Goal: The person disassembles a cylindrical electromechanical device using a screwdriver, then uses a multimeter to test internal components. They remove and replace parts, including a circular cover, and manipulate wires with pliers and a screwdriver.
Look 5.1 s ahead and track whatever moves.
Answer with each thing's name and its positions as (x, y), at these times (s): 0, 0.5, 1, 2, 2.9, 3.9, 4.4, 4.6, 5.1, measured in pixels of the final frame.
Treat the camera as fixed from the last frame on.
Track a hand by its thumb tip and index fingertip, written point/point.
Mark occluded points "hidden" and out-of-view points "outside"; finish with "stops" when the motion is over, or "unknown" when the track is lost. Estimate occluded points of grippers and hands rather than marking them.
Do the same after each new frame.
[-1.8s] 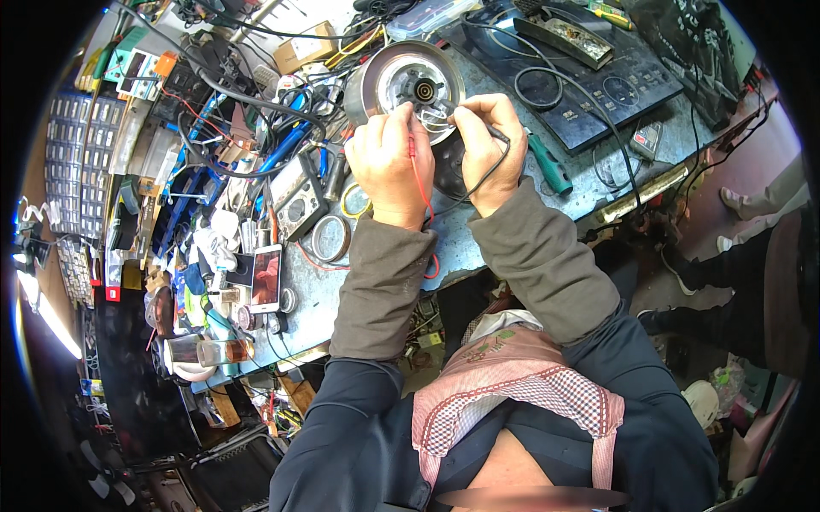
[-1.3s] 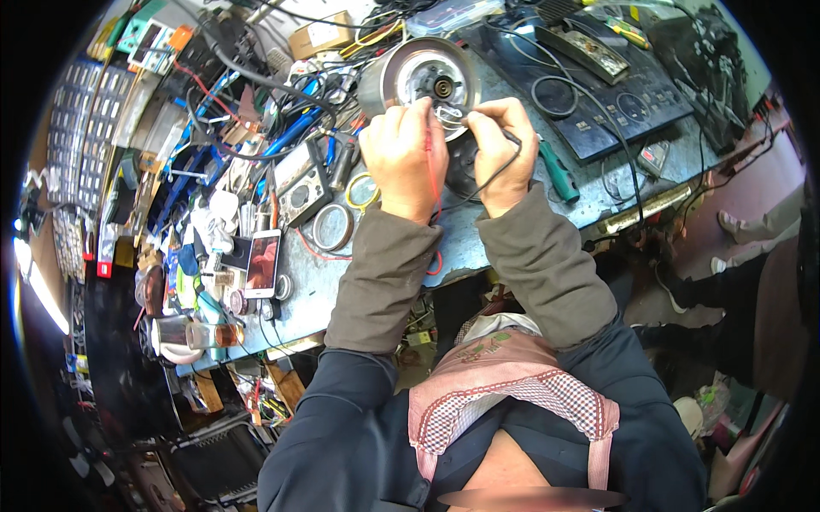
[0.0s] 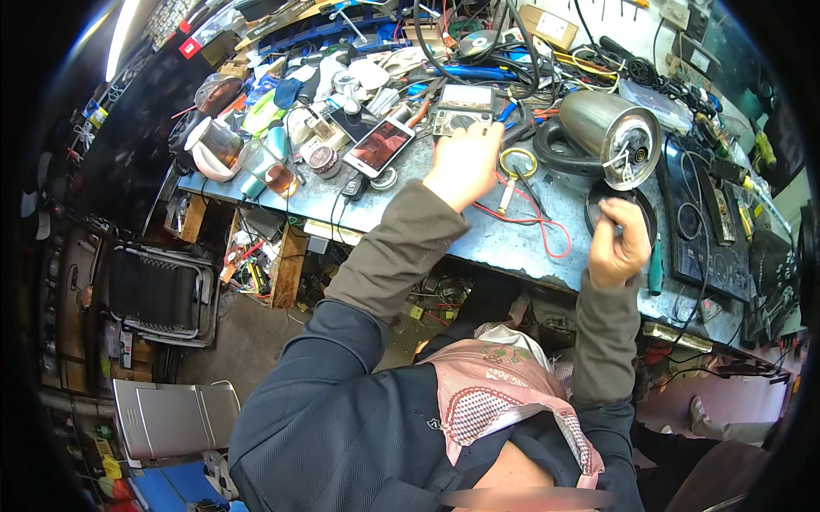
small round kettle thermostat coupler: hidden hidden hidden (651, 403) (594, 388) (579, 380) stops
left hand: (485, 152)/(496, 130) (407, 78)/(404, 78) (399, 66)/(397, 61) (598, 261)/(597, 257) (606, 268)/(604, 263) (590, 249)/(589, 246) (582, 241)/(582, 238) stops
right hand: (605, 216)/(603, 208) (562, 267)/(560, 257) (561, 269)/(560, 258) (661, 418)/(667, 383) (607, 394)/(604, 376) (588, 385)/(587, 376) (591, 378)/(588, 374) stops

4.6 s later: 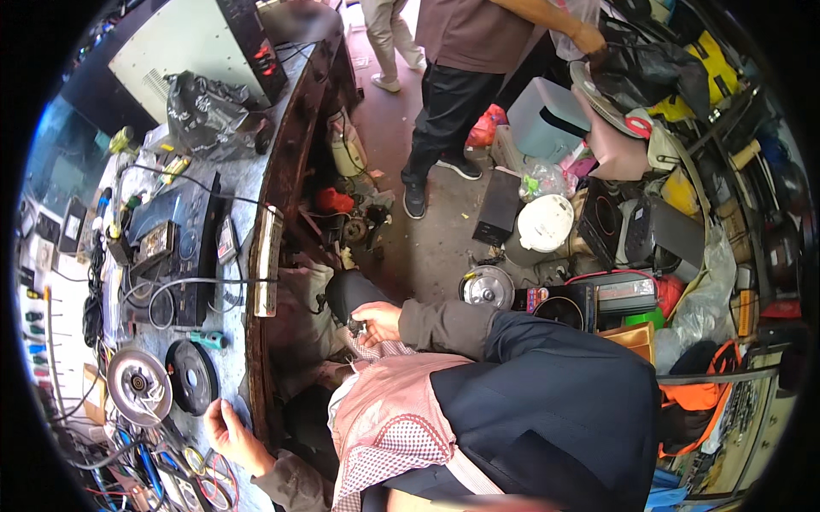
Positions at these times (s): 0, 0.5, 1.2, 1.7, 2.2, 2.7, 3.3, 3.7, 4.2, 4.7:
small round kettle thermostat coupler: (357, 328) (358, 324) (440, 163) (436, 109) (429, 145) (417, 158) hidden hidden hidden (323, 339)
round gray kettle power base: hidden outside outside (434, 121) (419, 162) (399, 152) (427, 134) (420, 117) (407, 105) (249, 330)
left hand: (222, 404)/(221, 401) (224, 402)/(222, 399) (302, 300)/(295, 276) (418, 151)/(428, 148) (411, 186)/(403, 175) (403, 201)/(387, 193) (404, 153)/(399, 155) (411, 135)/(398, 131) (391, 145)/(364, 127) (339, 358)/(298, 331)
right hand: (354, 315)/(352, 318) (354, 313)/(352, 316) (434, 192)/(435, 130) (436, 135)/(434, 89) (421, 167)/(419, 127) (414, 181)/(410, 140) (418, 280)/(400, 271) (417, 266)/(408, 262) (409, 270)/(398, 265) (326, 324)/(307, 323)

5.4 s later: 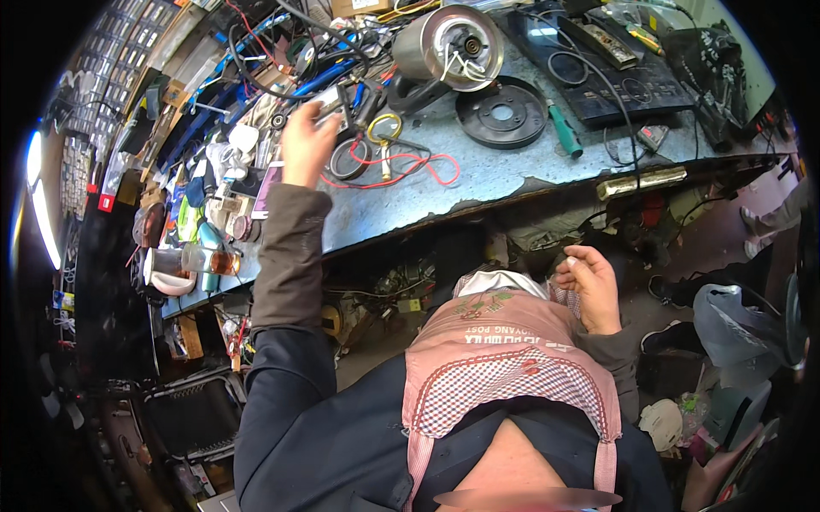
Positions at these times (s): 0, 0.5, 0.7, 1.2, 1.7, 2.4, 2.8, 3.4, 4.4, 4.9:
red multimeter probe: (356, 142) (383, 141) (396, 141) (443, 143) (500, 143) (511, 140) (500, 45) (481, 56) (492, 49) (509, 51)
black multimeter probe: (400, 142) (422, 150) (433, 154) (470, 169) (524, 160) (520, 169) (498, 84) (480, 77) (488, 70) (503, 68)
left hand: (337, 117)/(318, 104) (378, 138)/(383, 132) (357, 149)/(359, 142) (439, 161)/(446, 145) (491, 124)/(497, 104) (371, 62)/(363, 52) (405, 89)/(394, 83) (406, 100)/(389, 82) (412, 97)/(399, 79) (421, 95)/(406, 79)
right hand: (570, 259)/(563, 252) (570, 267)/(563, 259) (569, 269)/(563, 262) (540, 202)/(543, 173) (509, 157)/(500, 132) (499, 149)/(507, 148) (496, 57)/(501, 40) (475, 53)/(475, 45) (494, 49)/(491, 43) (516, 47)/(510, 44)

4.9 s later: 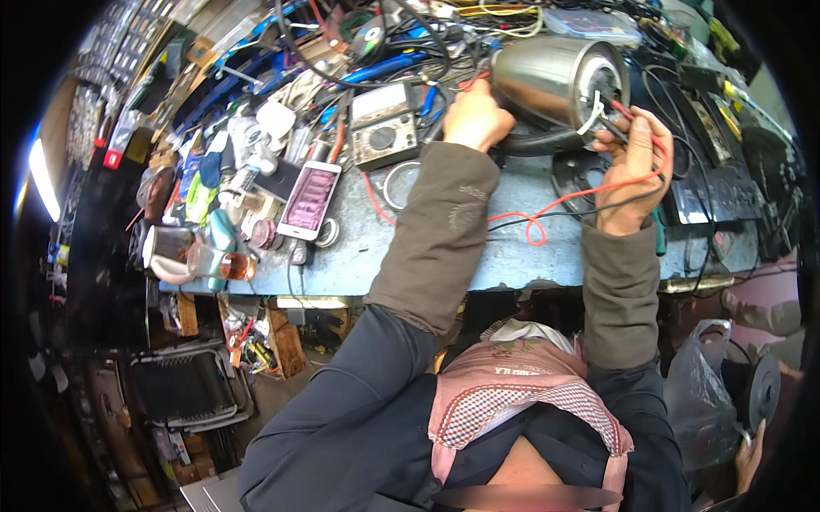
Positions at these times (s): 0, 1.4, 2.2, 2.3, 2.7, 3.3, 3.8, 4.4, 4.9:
red multimeter probe: (629, 116) (639, 121) (612, 116) (609, 114) (605, 116) (587, 139) (500, 175) (422, 211) hidden
black multimeter probe: (615, 132) (624, 138) (604, 131) (604, 132) (602, 133) (580, 153) (523, 182) (461, 215) hidden
left hand: (499, 118)/(482, 92) (492, 118)/(477, 89) (498, 117)/(486, 100) (498, 115)/(485, 99) (500, 113)/(492, 100) (494, 100)/(490, 86) (441, 59)/(435, 53) (489, 303)/(501, 299) (482, 309)/(485, 293)
right hand: (640, 118)/(630, 107) (629, 114)/(621, 105) (638, 117)/(630, 106) (638, 117)/(631, 106) (644, 119)/(634, 107) (625, 146)/(629, 130) (601, 240)/(599, 226) (562, 229)/(551, 225) (542, 257)/(540, 247)

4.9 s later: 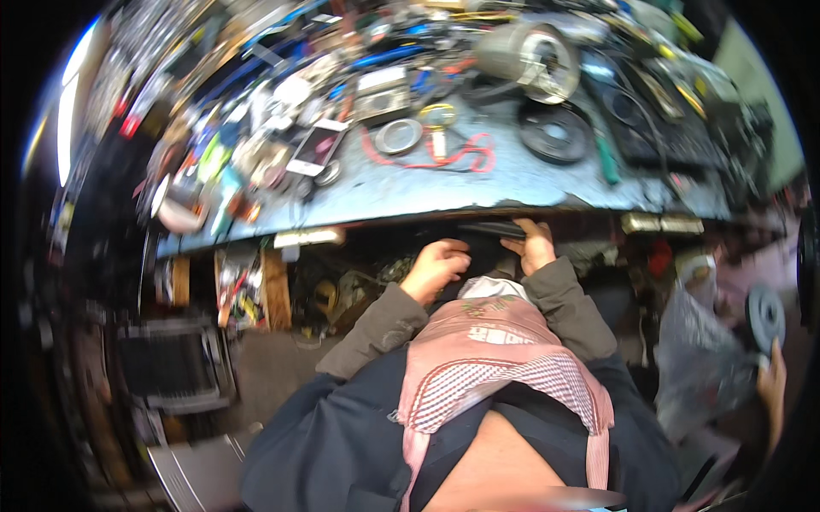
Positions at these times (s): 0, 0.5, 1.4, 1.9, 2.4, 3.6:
black plastic screwdriver case: (493, 230) (577, 311) (581, 328) stops
left hand: (465, 258)/(469, 247) (549, 244)/(556, 264) (537, 319)/(551, 274) (536, 319)/(552, 275) (524, 317)/(562, 299) (525, 312)/(559, 294)
right hand: (523, 219)/(522, 215) (626, 313)/(620, 298) (621, 332)/(624, 326) (612, 341)/(616, 333) (618, 339)/(616, 331) (609, 320)/(611, 309)

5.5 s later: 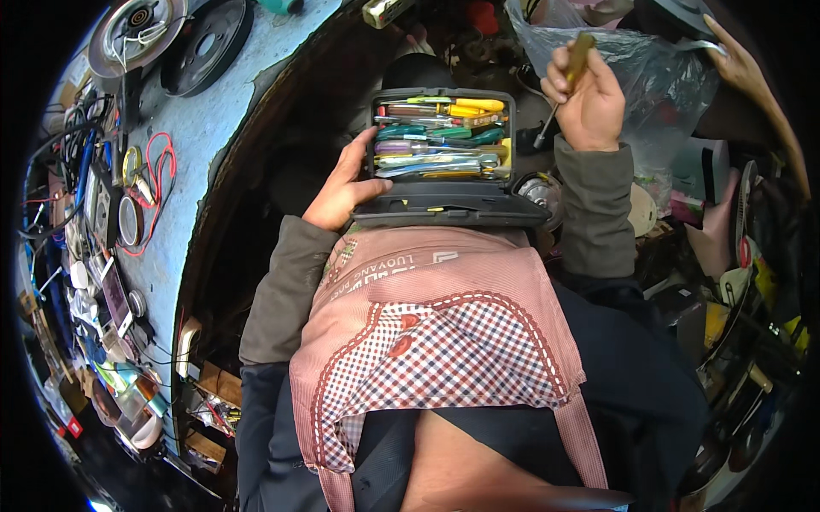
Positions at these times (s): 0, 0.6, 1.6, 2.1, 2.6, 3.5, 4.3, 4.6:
stainless steel electric kettle: (136, 31) (136, 31) (136, 31) (136, 31) (136, 31) (136, 31) (150, 29) (153, 35)
black plastic screwdriver case: (443, 151) (437, 154) (445, 152) (444, 149) (433, 139) (286, 151) hidden hidden
amber-handled screwdriver with dark shaft: (568, 82) (416, 111) hidden hidden hidden hidden hidden hidden
amber-handled screwdriver with copper-colored shaft: hidden hidden (464, 120) (523, 111) (581, 135) (363, 162) (382, 25) outside
left hand: (386, 186)/(375, 129) (380, 191)/(370, 127) (418, 173)/(430, 128) (421, 154)/(421, 113) (360, 154)/(369, 137) (300, 171)/(307, 162) (144, 48)/(97, 70) (138, 70)/(109, 64)
right hand: (596, 54)/(574, 49) (443, 95)/(427, 84) (504, 149)/(500, 140) (580, 90)/(569, 79) (591, 82)/(577, 85) (310, 131)/(314, 130) outside outside

